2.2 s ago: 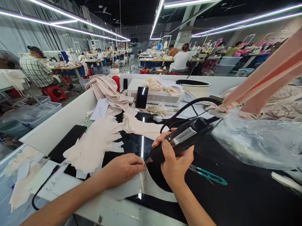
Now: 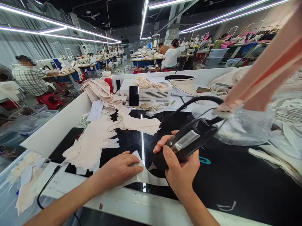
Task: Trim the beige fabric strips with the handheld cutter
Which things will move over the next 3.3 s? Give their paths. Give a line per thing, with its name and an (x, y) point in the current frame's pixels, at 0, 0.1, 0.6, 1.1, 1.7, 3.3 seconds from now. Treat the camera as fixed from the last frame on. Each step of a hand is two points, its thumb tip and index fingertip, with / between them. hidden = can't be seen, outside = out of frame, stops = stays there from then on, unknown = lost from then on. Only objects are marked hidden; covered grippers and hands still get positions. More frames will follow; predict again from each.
black handheld cutter: (185, 143) (200, 149) (214, 160) (195, 152) (187, 146) (214, 127)
beige fabric piece: (139, 175) (139, 174) (131, 169) (130, 169) (131, 168) (145, 128)
left hand: (136, 170)/(141, 170) (140, 172)/(144, 171) (146, 181)/(150, 183) (145, 183)/(151, 182) (146, 181)/(150, 181) (132, 115)/(136, 113)
right hand: (160, 142)/(172, 138) (169, 147)/(182, 140) (177, 157)/(191, 149) (166, 149)/(179, 142) (162, 145)/(174, 138) (150, 126)/(148, 129)

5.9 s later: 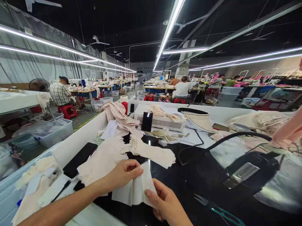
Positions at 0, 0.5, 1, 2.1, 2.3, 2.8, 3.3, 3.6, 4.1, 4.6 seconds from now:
black handheld cutter: (243, 177) (243, 177) (243, 177) (242, 178) (233, 175) (199, 184) (179, 182) (177, 183) (171, 183) (168, 183)
beige fabric piece: (138, 187) (136, 188) (148, 190) (144, 188) stops
left hand: (145, 170)/(138, 176) (141, 167)/(136, 175) (152, 223)/(143, 209) (154, 224)/(150, 220) (155, 222)/(148, 222) (154, 216)/(154, 224) (156, 218)/(156, 222) (158, 216)/(155, 216) (154, 212)/(156, 220) (151, 211)/(156, 218)

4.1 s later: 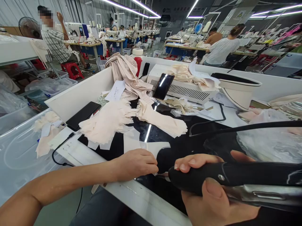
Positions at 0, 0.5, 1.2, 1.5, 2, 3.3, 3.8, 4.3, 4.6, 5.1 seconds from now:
black handheld cutter: (243, 183) (240, 182) (243, 182) (242, 176) (242, 176) (264, 172) (250, 167) (250, 165) (245, 163) (253, 171)
beige fabric piece: (148, 149) (147, 148) (147, 149) (147, 149) (148, 149) (146, 175) (143, 172) stops
left hand: (153, 167)/(154, 172) (151, 166)/(154, 170) (149, 166)/(153, 171) (151, 168)/(154, 172) (150, 167)/(153, 172) (163, 174)/(167, 175) (159, 173)/(167, 170) stops
right hand: (202, 166)/(236, 151) (204, 167)/(234, 150) (204, 163)/(238, 149) (203, 161)/(236, 147) (203, 160)/(233, 148) (223, 154)/(260, 150) (215, 154)/(246, 157) (219, 153)/(246, 158) (219, 153)/(244, 157) (220, 157)/(246, 160)

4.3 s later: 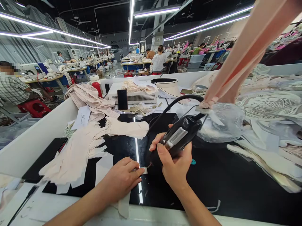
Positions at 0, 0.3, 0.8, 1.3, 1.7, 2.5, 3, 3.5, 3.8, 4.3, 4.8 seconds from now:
black handheld cutter: (176, 139) (174, 139) (178, 143) (178, 145) (181, 145) (167, 137) (173, 138) (175, 139) (178, 143) (181, 146) (181, 147)
beige fabric piece: (126, 186) (126, 185) (127, 185) (127, 188) (130, 186) (133, 187) (132, 187) (131, 184) (132, 184) (131, 181) (130, 179)
left hand: (140, 176)/(144, 171) (141, 176)/(144, 171) (141, 176)/(145, 171) (134, 174)/(140, 175) (132, 174)/(136, 174) (135, 172)/(138, 174) (134, 172)/(138, 173) (135, 180)/(140, 182) (128, 180)/(136, 180) stops
right hand: (155, 141)/(167, 137) (155, 141)/(166, 136) (156, 143)/(167, 138) (155, 146)/(169, 136) (157, 147)/(171, 134) (146, 139)/(159, 128) (153, 139)/(166, 128) (152, 141)/(165, 130) (154, 144)/(168, 132) (155, 148)/(168, 134) (153, 149)/(166, 134)

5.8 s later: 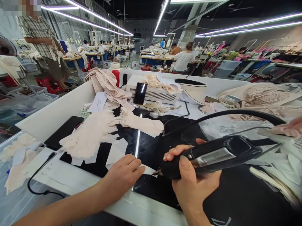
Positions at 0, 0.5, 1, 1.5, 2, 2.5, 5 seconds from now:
black handheld cutter: (212, 157) (223, 172) (220, 176) (197, 151) (186, 145) (192, 149) (222, 163)
left hand: (135, 169)/(143, 168) (128, 169)/(137, 173) (146, 197)/(143, 173) (146, 202)/(144, 173) (145, 200)/(144, 174) (143, 200)/(142, 175) (129, 171)/(128, 174)
right hand: (179, 150)/(197, 141) (178, 160)/(201, 151) (178, 164)/(197, 153) (166, 146)/(184, 137) (160, 141)/(177, 133) (161, 144)/(179, 136) (184, 156)/(201, 146)

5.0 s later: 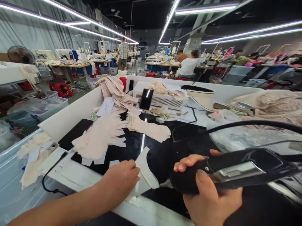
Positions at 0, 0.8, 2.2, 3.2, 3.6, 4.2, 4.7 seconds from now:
black handheld cutter: (234, 171) (232, 179) (213, 163) (213, 171) (214, 174) (219, 175) (222, 176)
beige fabric piece: (144, 175) (141, 167) (143, 169) (146, 171) (147, 177) (146, 180) (146, 179)
left hand: (136, 176)/(135, 180) (151, 189)/(154, 194) (146, 185)/(155, 186) (151, 189)/(149, 186) (149, 188)/(148, 182) (146, 189)/(150, 184) (146, 187)/(150, 184)
right hand: (193, 162)/(211, 153) (191, 170)/(207, 158) (180, 155)/(196, 147) unknown

